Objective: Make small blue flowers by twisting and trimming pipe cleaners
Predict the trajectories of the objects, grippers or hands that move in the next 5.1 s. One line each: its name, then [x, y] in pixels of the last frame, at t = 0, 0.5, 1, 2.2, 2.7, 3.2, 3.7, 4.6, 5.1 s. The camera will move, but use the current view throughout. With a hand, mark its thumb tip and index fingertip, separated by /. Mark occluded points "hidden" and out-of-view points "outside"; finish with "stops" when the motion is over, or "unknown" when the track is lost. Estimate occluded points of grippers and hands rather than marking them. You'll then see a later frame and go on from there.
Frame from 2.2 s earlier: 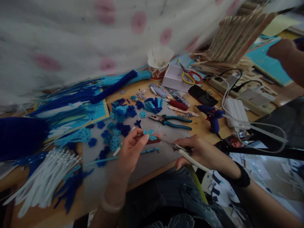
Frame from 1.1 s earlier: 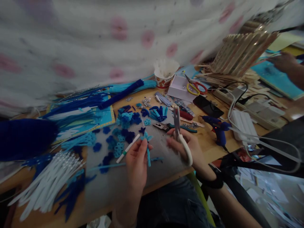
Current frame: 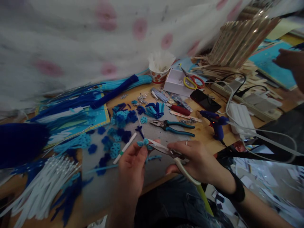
white-handled scissors: [175, 157] [179, 156] [188, 164] [188, 169] [185, 166] [183, 135] [183, 140] [192, 142] [178, 138]
light blue pipe cleaner flower with stem: [145, 144] [144, 144] [151, 147] [154, 154] [152, 144] [141, 135] [157, 142] [163, 150] [155, 145]
left hand: [148, 144]/[149, 143] [147, 144]/[146, 145] [155, 147]/[150, 151] [156, 156]/[150, 156] [154, 144]/[150, 145] [145, 136]/[141, 139] [160, 141]/[157, 145] [165, 150]/[163, 154] [157, 145]/[158, 148]
right hand: [164, 171]/[167, 153] [168, 173]/[168, 153] [180, 188]/[184, 171] [182, 194]/[195, 178] [181, 188]/[185, 172] [163, 142]/[168, 131] [159, 149]/[167, 135] [167, 151]/[176, 139] [158, 145]/[166, 137]

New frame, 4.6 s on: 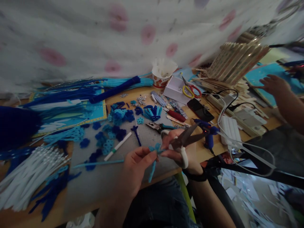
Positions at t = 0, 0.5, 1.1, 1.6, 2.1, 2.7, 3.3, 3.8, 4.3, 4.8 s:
white-handled scissors: [183, 146] [171, 140] [173, 136] [178, 138] [174, 144] [182, 161] [180, 161] [181, 161] [181, 156] [165, 157]
light blue pipe cleaner flower with stem: [156, 150] [149, 145] [143, 145] [137, 136] [140, 137] [145, 143] [147, 144] [148, 144] [142, 140] [147, 142]
left hand: [158, 150]/[155, 154] [150, 146]/[151, 148] [145, 144]/[146, 146] [140, 137]/[139, 137] [144, 137]/[142, 137] [145, 143]/[142, 143] [146, 144]/[147, 142] [146, 144]/[146, 143] [145, 139]/[142, 140] [151, 140]/[152, 139]
right hand: [160, 151]/[169, 142] [152, 144]/[159, 138] [154, 142]/[163, 137] [162, 139]/[166, 137] [167, 149]/[170, 142] [172, 175]/[170, 153] [173, 174]/[169, 156] [173, 167]/[169, 156] [174, 171]/[171, 148] [153, 168]/[153, 148]

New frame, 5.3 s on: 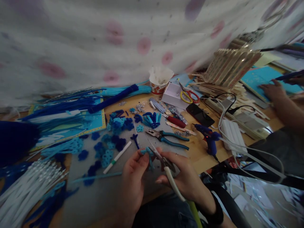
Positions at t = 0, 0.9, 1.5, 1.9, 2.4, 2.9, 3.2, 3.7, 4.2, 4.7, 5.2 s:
white-handled scissors: [166, 167] [167, 165] [172, 169] [172, 169] [175, 170] [180, 161] [172, 156] [170, 157] [169, 165] stops
light blue pipe cleaner flower with stem: [147, 152] [145, 152] [145, 154] [145, 154] [146, 154] [144, 150] [140, 147] [138, 147] [143, 158] [149, 169] [144, 173]
left hand: [152, 151]/[153, 149] [149, 150]/[149, 149] [152, 154]/[149, 153] [152, 154]/[149, 153] [154, 153]/[149, 154] [147, 148]/[144, 153] [142, 146]/[139, 150] [140, 148]/[135, 144] [140, 159]/[139, 156] [143, 169]/[146, 169] [138, 173]/[140, 166]
right hand: [154, 183]/[155, 159] [157, 184]/[155, 154] [161, 189]/[161, 165] [162, 192]/[161, 166] [163, 193]/[161, 168] [166, 167]/[167, 150] [168, 158]/[168, 147] [175, 160]/[168, 154] [142, 164]/[144, 169] [147, 174]/[150, 181] [145, 176]/[145, 182]

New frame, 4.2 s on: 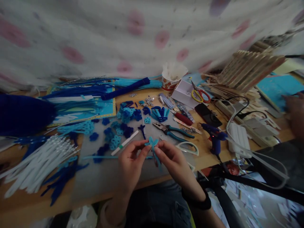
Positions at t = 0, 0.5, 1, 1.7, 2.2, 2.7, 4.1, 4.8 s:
light blue pipe cleaner flower with stem: [152, 144] [158, 153] [153, 156] [154, 155] [154, 160] [151, 163] [156, 145] [152, 144]
left hand: [149, 145]/[148, 142] [151, 153]/[155, 153] [148, 154]/[150, 150] [153, 152]/[150, 152] [157, 153]/[158, 155] [156, 157]/[154, 160] [154, 144]/[151, 154] [157, 144]/[156, 149]
right hand: [153, 147]/[152, 153] [157, 156]/[157, 164] [154, 158]/[153, 164] [156, 155]/[154, 164] [153, 159]/[156, 166] [152, 162]/[155, 167] [158, 152]/[159, 158] [157, 155]/[157, 160]

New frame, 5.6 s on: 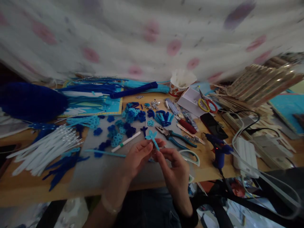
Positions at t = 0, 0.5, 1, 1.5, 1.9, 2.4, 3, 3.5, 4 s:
light blue pipe cleaner flower with stem: [152, 136] [141, 143] [133, 140] [144, 133] [146, 135] [151, 141] [152, 141] [150, 141] [141, 131]
left hand: [154, 142]/[160, 143] [144, 146]/[147, 155] [138, 140]/[137, 151] [149, 136]/[150, 138] [148, 132]/[146, 132] [150, 141]/[148, 143] [144, 138]/[147, 138] [150, 143]/[149, 143] [146, 132]/[138, 128]
right hand: [158, 152]/[158, 153] [148, 162]/[148, 167] [139, 162]/[137, 163] [142, 153]/[141, 155] [147, 150]/[146, 155] [152, 144]/[148, 154] [156, 140]/[150, 151] [152, 144]/[147, 151] [141, 163]/[134, 166]

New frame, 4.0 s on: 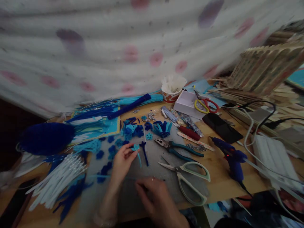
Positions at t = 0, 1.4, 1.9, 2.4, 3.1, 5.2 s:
light blue pipe cleaner flower with stem: [136, 149] [117, 137] [109, 130] [106, 129] hidden hidden
long light blue pipe cleaner: [125, 179] [125, 179] [125, 179] [125, 179] [128, 182] [99, 162]
left hand: [140, 149]/[134, 145] [120, 142]/[113, 142] [112, 124]/[110, 122] [107, 129]/[108, 126] [99, 179]/[103, 177] [84, 170]/[92, 167]

